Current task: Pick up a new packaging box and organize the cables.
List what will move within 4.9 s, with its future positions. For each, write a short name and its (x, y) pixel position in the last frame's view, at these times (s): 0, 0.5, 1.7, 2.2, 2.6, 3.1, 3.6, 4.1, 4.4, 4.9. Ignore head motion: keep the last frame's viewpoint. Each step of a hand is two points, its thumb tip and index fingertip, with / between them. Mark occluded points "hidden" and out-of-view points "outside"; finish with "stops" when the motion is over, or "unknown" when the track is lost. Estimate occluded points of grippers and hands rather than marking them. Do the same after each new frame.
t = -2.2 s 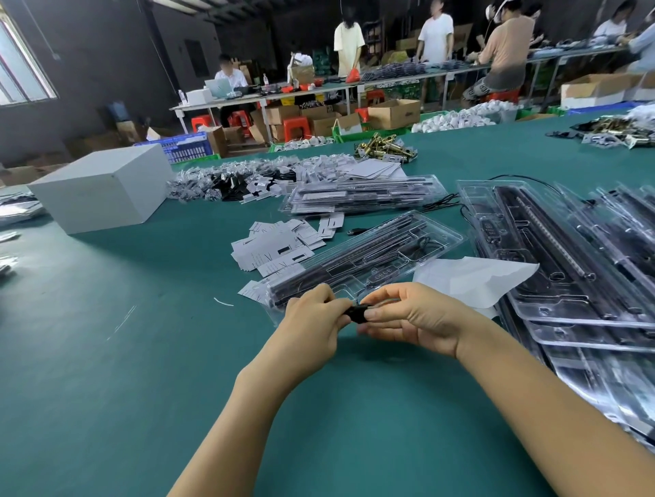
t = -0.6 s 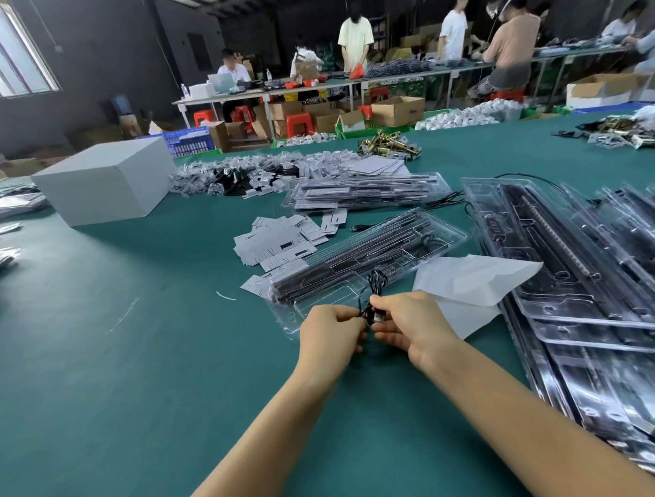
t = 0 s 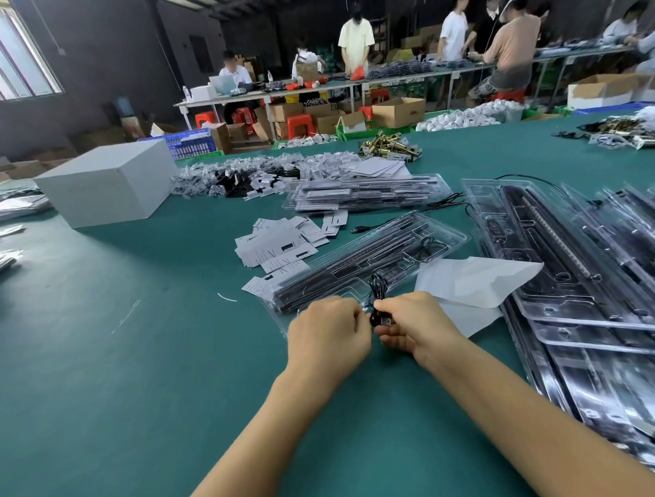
coiled black USB cable: (379, 301) (383, 297) (414, 289) (416, 291) (417, 289) (410, 285) (382, 304) (370, 313) (369, 315) (379, 300)
clear plastic clamshell package: (363, 265) (364, 263) (376, 262) stops
left hand: (359, 307)/(356, 316) (331, 323)/(318, 310) (346, 349)/(350, 335) (371, 344)/(358, 323) (365, 325)/(351, 316) (330, 286)/(329, 304) (329, 284)/(332, 307) (338, 293)/(322, 309) (343, 299)/(324, 317) (375, 336)/(366, 305)
right hand: (374, 305)/(373, 310) (377, 303)/(376, 310) (407, 299)/(408, 296) (404, 299)/(407, 296) (406, 298)/(408, 299) (405, 289)/(411, 286) (389, 286)/(395, 294) (382, 284)/(388, 302) (378, 286)/(386, 306) (375, 302)/(374, 314)

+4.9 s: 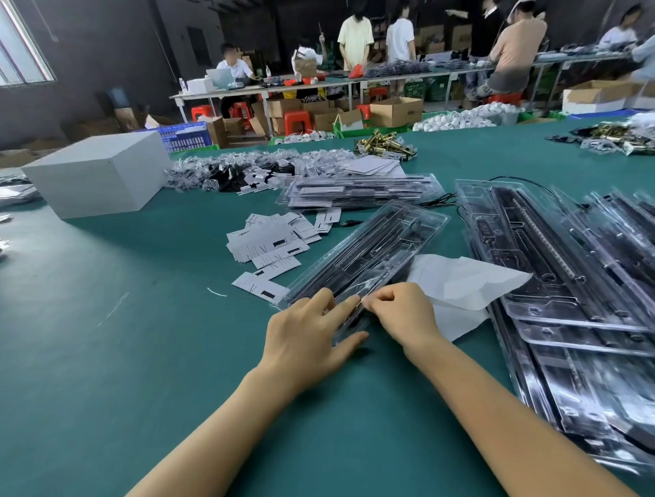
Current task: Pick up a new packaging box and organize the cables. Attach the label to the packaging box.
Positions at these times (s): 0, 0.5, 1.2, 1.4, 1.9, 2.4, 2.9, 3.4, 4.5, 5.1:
small white printed card: (260, 288) (260, 288) (260, 288) (260, 288) (260, 288) (260, 288) (260, 288) (251, 286) (402, 285) (368, 295)
left hand: (362, 333)/(354, 302) (353, 319)/(351, 312) (351, 301)/(353, 293) (354, 305)/(356, 296) (355, 312)/(353, 307) (364, 321)/(355, 306) (361, 323)/(356, 313) (313, 324)/(320, 338) (363, 328)/(352, 314) (335, 289)/(308, 322)
right hand: (365, 299)/(363, 311) (396, 297)/(393, 299) (403, 296)/(390, 258) (406, 297)/(392, 265) (412, 294)/(396, 285) (413, 287)/(407, 293) (321, 246)/(323, 251) (252, 298)/(266, 279) (421, 296)/(419, 285) (377, 298)/(377, 298)

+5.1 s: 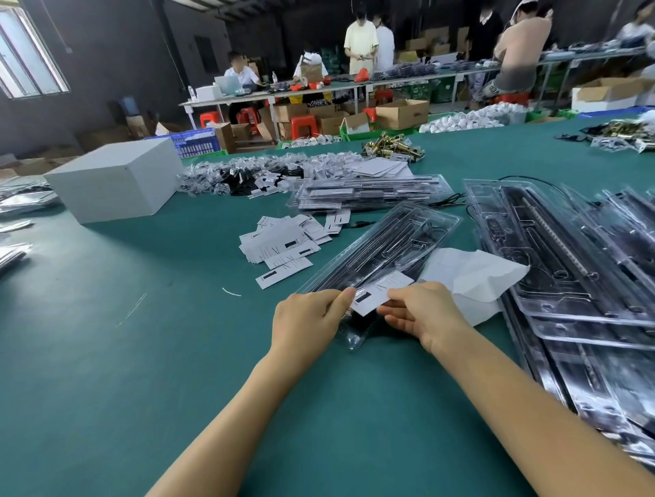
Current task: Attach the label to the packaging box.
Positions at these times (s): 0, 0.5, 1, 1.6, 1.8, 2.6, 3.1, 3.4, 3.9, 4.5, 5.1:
clear plastic clamshell package: (377, 260) (377, 260) (376, 261) (376, 262) (377, 267) (375, 259) (383, 255) (388, 243) (381, 248) (365, 258) (373, 253)
small white printed card: (381, 292) (377, 295) (375, 297) (377, 298) (379, 304) (384, 300) (389, 298) (384, 282) (376, 288) (367, 290) (367, 291)
left hand: (348, 287)/(322, 319) (353, 296)/(348, 318) (372, 322)/(353, 318) (377, 347)/(361, 320) (374, 356)/(360, 325) (383, 355)/(365, 328) (390, 361)/(368, 324) (322, 277)/(290, 277) (344, 321)/(351, 327) (341, 322)/(351, 322) (335, 328)/(341, 330)
right hand: (388, 296)/(389, 296) (386, 294)/(394, 294) (395, 295)/(388, 295) (404, 275)/(407, 289) (404, 274)/(408, 290) (395, 258)/(393, 273) (400, 271)/(410, 270) (406, 257)/(410, 257) (396, 265)/(401, 264) (354, 303)/(354, 303) (354, 305)/(359, 302)

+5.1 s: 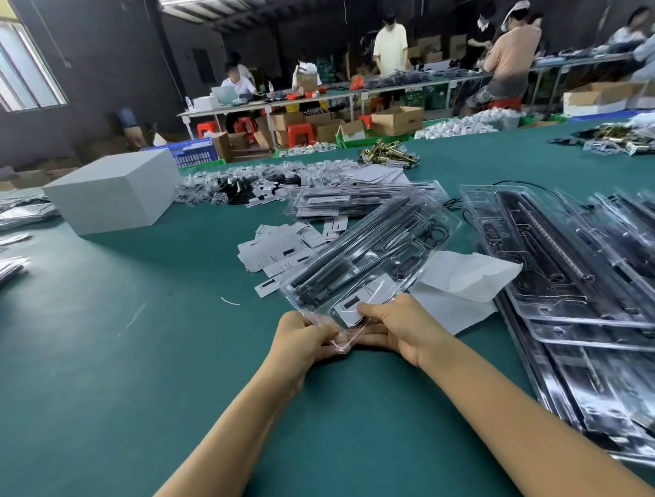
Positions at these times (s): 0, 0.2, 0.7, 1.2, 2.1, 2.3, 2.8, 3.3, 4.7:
coiled black USB cable: hidden hidden hidden hidden hidden hidden (469, 219) (430, 243) (369, 213)
clear plastic clamshell package: (370, 260) (370, 261) (369, 260) (363, 261) (350, 232) (346, 191) (415, 197) (360, 237) (313, 236)
small white printed card: (365, 298) (365, 298) (365, 296) (367, 292) (359, 277) (345, 254) (490, 234) (457, 255) hidden
white barcode sticker sheet: (463, 285) (463, 285) (463, 285) (463, 285) (463, 285) (463, 285) (463, 285) (463, 285) (431, 233)
left hand: (334, 336)/(340, 338) (332, 336)/(339, 337) (335, 323)/(339, 329) (305, 285)/(307, 304) (317, 294)/(298, 262) (300, 249)/(283, 221) (318, 255)/(329, 254) (248, 267)/(258, 265) (218, 273)/(226, 280)
right hand: (353, 312)/(358, 309) (354, 314)/(355, 314) (354, 307)/(359, 307) (358, 299)/(363, 291) (379, 263)/(379, 267) (351, 292)/(367, 234) (447, 223)/(419, 243) (412, 250)/(401, 266) (435, 261)/(438, 235)

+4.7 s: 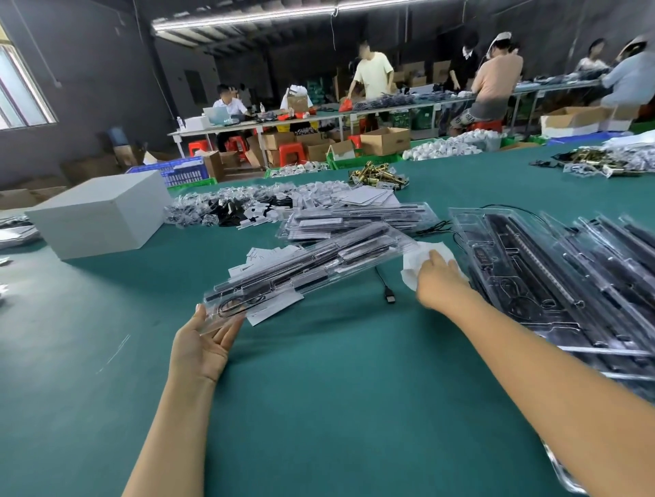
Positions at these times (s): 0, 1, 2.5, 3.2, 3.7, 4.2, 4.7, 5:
coiled black USB cable: (363, 249) (422, 314) stops
clear plastic clamshell package: (307, 271) (390, 314) stops
white barcode sticker sheet: (425, 261) (385, 259) (359, 293) (340, 303) (357, 313) (353, 343) (350, 353) (349, 354)
small barcode label: hidden hidden hidden (379, 269) (364, 248) (345, 293) (332, 295) (339, 297)
left hand: (208, 302)/(216, 309) (336, 330)/(317, 295) (289, 285)/(274, 265) (320, 295)/(329, 290) (344, 318)/(339, 289) (320, 309)/(333, 298) (320, 316)/(324, 307) (319, 310)/(324, 303)
right hand: (428, 285)/(431, 259) (305, 290)/(291, 280) (392, 275)/(378, 260) (384, 255)/(385, 238) (373, 248)/(374, 241) (352, 298)/(353, 291) (340, 299)/(342, 293) (325, 308)/(331, 291)

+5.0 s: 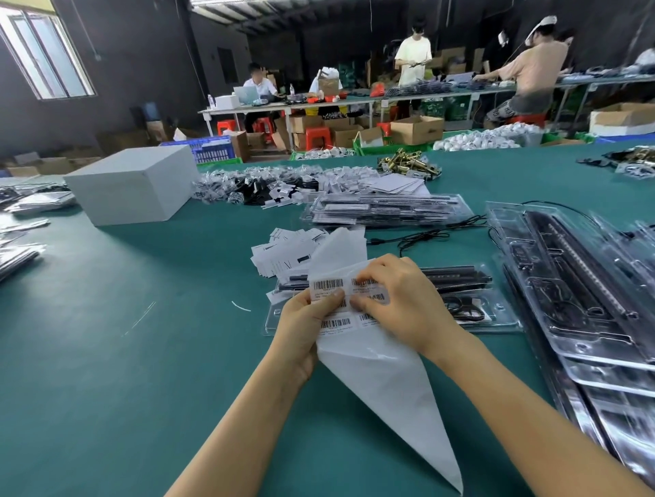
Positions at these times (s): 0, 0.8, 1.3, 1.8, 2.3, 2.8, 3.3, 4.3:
white barcode sticker sheet: (370, 343) (380, 342) (379, 332) (453, 347) (521, 377) (506, 375) stops
small barcode label: (364, 284) (368, 293) (398, 263) (422, 220) (369, 276) (362, 300) (348, 302) (303, 279)
left hand: (343, 295)/(348, 289) (352, 305)/(358, 292) (338, 313)/(341, 296) (390, 343)/(413, 333) (429, 379)/(449, 391) (355, 298)/(355, 303) (339, 307)/(345, 299) (413, 384)/(395, 383)
right hand: (349, 294)/(357, 277) (359, 291)/(361, 287) (400, 254)/(401, 256) (422, 237)/(438, 216) (367, 289)/(382, 275) (345, 319)/(358, 296) (357, 294)/(358, 298) (322, 274)/(319, 281)

